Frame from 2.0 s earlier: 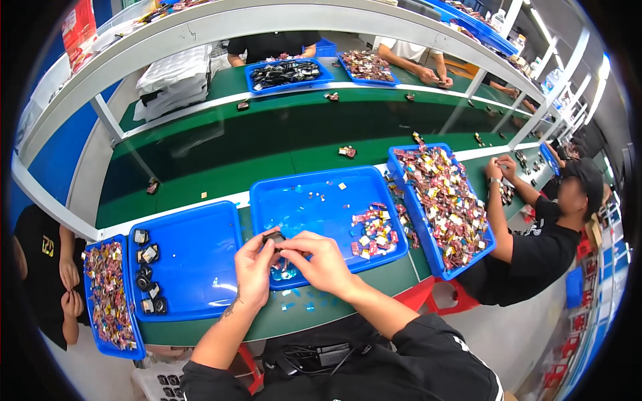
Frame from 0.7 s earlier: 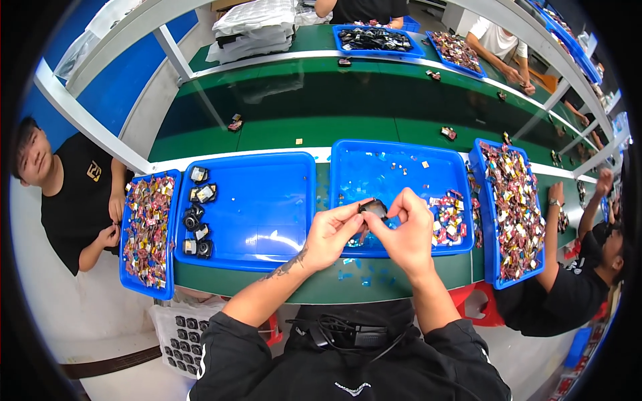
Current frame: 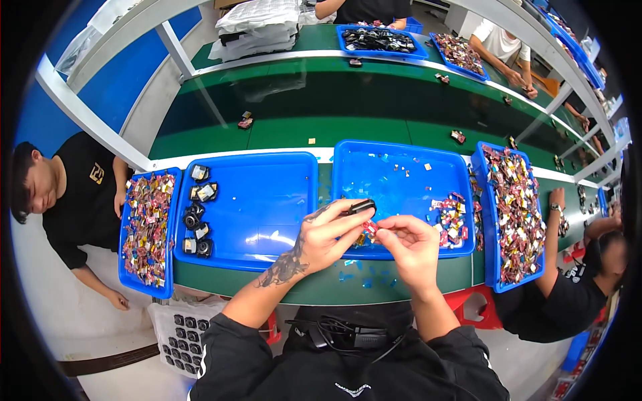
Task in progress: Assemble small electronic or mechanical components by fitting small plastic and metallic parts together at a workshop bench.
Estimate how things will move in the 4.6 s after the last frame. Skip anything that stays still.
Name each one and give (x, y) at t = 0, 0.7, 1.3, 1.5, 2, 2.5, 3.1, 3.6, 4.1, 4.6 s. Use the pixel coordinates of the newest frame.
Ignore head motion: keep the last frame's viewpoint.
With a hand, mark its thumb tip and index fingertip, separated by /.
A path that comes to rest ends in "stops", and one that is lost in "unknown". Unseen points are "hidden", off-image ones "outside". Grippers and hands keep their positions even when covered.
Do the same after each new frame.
black camera housing with circuit board: (360, 209) (369, 223) (370, 215) (374, 217) (367, 213) (400, 124) (437, 129) stops
black camera housing with circuit board: (207, 191) (207, 191) (207, 191) (207, 191) (207, 191) (198, 193) (367, 216) (355, 203) (356, 201) (354, 210)
left hand: (359, 227)/(373, 208) (372, 231)/(375, 231) (370, 233)/(376, 211) (369, 234)/(376, 212) (367, 226)/(362, 189) (207, 193)/(199, 184) (339, 234)/(346, 205) (334, 193)/(341, 186) (346, 208)/(352, 192) (369, 236)/(367, 227)
right hand: (380, 234)/(380, 223) (382, 230)/(390, 215) (379, 230)/(392, 210) (379, 229)/(396, 210) (373, 223)/(387, 199) (404, 128)/(418, 107) (351, 211)/(343, 216) (426, 221)/(435, 213) (428, 219)/(433, 211) (377, 223)/(381, 221)

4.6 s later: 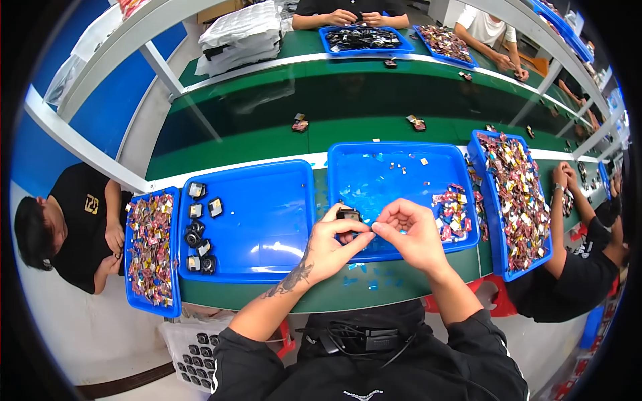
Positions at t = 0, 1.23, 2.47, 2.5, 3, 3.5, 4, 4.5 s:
black camera housing with circuit board: (348, 217) (353, 212) (358, 215) (358, 213) (358, 227) (368, 237) (367, 229) (345, 218)
left hand: (369, 239)/(367, 230) (352, 219)/(349, 188) (357, 224)/(365, 203) (355, 221)/(363, 201) (364, 240)/(371, 228) (366, 253)/(372, 244) (368, 247)/(376, 227) (360, 229)/(342, 189)
right hand: (376, 225)/(380, 223) (381, 226)/(379, 217) (380, 227)/(389, 219) (384, 228)/(392, 219) (381, 244)/(381, 236) (380, 250)/(385, 240) (381, 239)/(395, 223) (367, 222)/(373, 198)

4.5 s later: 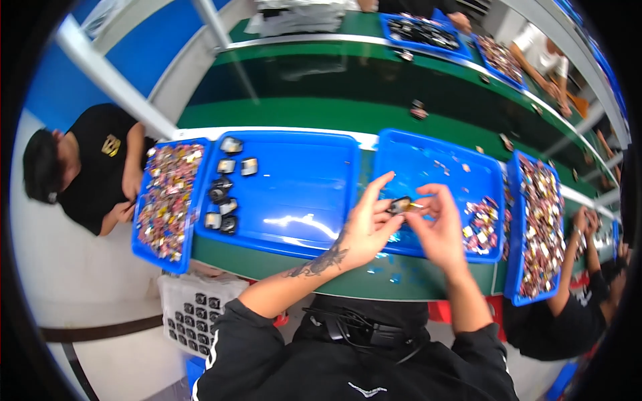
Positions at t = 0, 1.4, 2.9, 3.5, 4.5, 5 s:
black camera housing with circuit board: (399, 206) (453, 124) stops
black camera housing with circuit board: (249, 166) (347, 156) (382, 203) (385, 202) (398, 215) (393, 198)
left hand: (401, 220)/(391, 176) (351, 157)/(353, 134) (386, 221)/(410, 211) (397, 227)/(393, 222) (404, 230)/(408, 235) (390, 204)/(392, 182)
right hand: (407, 215)/(418, 193) (391, 223)/(385, 212) (418, 207)/(414, 210) (405, 214)/(408, 209) (413, 226)/(412, 213) (414, 222)/(416, 215)

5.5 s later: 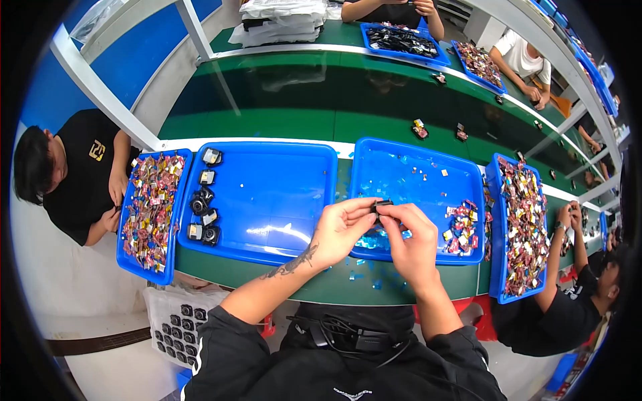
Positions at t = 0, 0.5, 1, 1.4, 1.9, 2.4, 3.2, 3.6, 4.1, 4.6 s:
black camera housing with circuit board: (381, 207) (385, 211) (385, 216) (373, 200) (375, 212) (381, 232) (388, 218) (384, 181) (405, 120) (437, 129)
left hand: (371, 215)/(377, 197) (375, 224)/(383, 204) (372, 233)/(380, 206) (361, 211)/(365, 189) (371, 230)/(382, 216) (379, 241)/(383, 232) (381, 233)/(386, 206) (355, 214)/(354, 179) unknown
right hand: (386, 217)/(386, 209) (386, 219)/(389, 217) (383, 225)/(396, 230) (395, 222)/(404, 207) (389, 232)/(391, 226) (395, 233)/(394, 230) (393, 229)/(410, 214) (394, 188)/(399, 161) (403, 124)/(416, 112) (520, 203)/(518, 165)

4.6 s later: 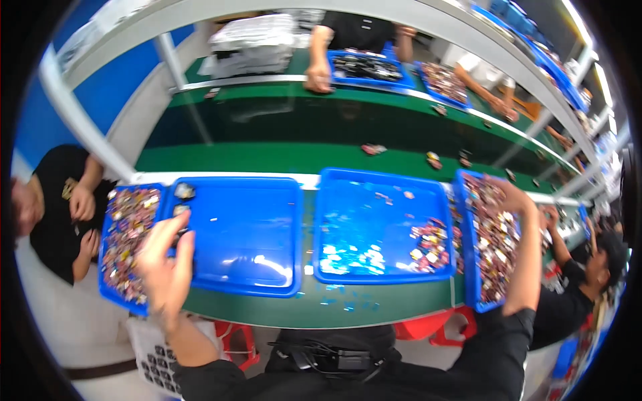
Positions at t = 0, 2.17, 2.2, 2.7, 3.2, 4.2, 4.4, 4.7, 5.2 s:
left hand: (187, 233)/(184, 217) (151, 263)/(147, 250) (148, 264)/(145, 251) (155, 266)/(146, 259) (144, 282)/(138, 264) (175, 282)/(163, 274) (167, 298)/(159, 290) (179, 332)/(177, 328) (178, 361)/(160, 363)
right hand: (487, 214)/(482, 178) (416, 237)/(419, 202) (418, 234)/(421, 199) (455, 217)/(470, 190) (467, 226)/(470, 190) (521, 207)/(524, 195) (528, 190)/(530, 178) (490, 202)/(490, 191) (449, 205)/(442, 184)

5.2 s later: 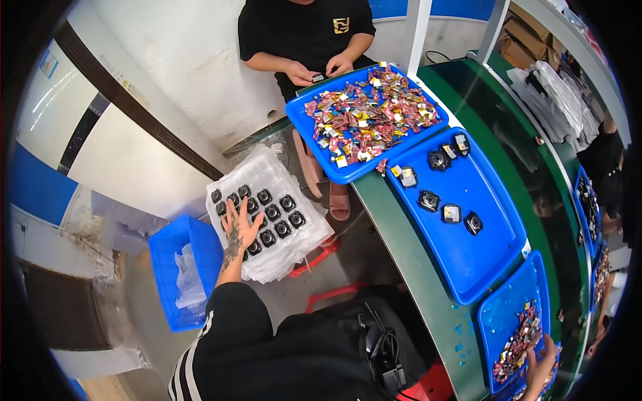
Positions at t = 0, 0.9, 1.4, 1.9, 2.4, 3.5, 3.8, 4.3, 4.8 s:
small red circuit board: (382, 166) (376, 161) (378, 166) (401, 118) hidden hidden hidden hidden hidden
white plastic tray of black housings: (265, 213) (265, 213) (265, 213) (265, 213) (265, 213) (259, 216) (259, 215) (249, 225) (393, 249)
left hand: (262, 216)/(243, 198) (350, 170)/(343, 161) (354, 169)/(346, 160) (327, 183)/(324, 181) (251, 219)/(243, 207) (230, 240)/(228, 240) (232, 235)/(232, 234) (205, 248)/(205, 240) (317, 248)/(323, 232)
right hand: (534, 353)/(549, 336) (379, 180)/(392, 164) (392, 176)/(393, 171) (393, 140)/(403, 118) (367, 276)/(366, 263) (298, 200)/(306, 201) (297, 200)/(304, 190) (300, 197)/(309, 184) (478, 255)/(484, 240)

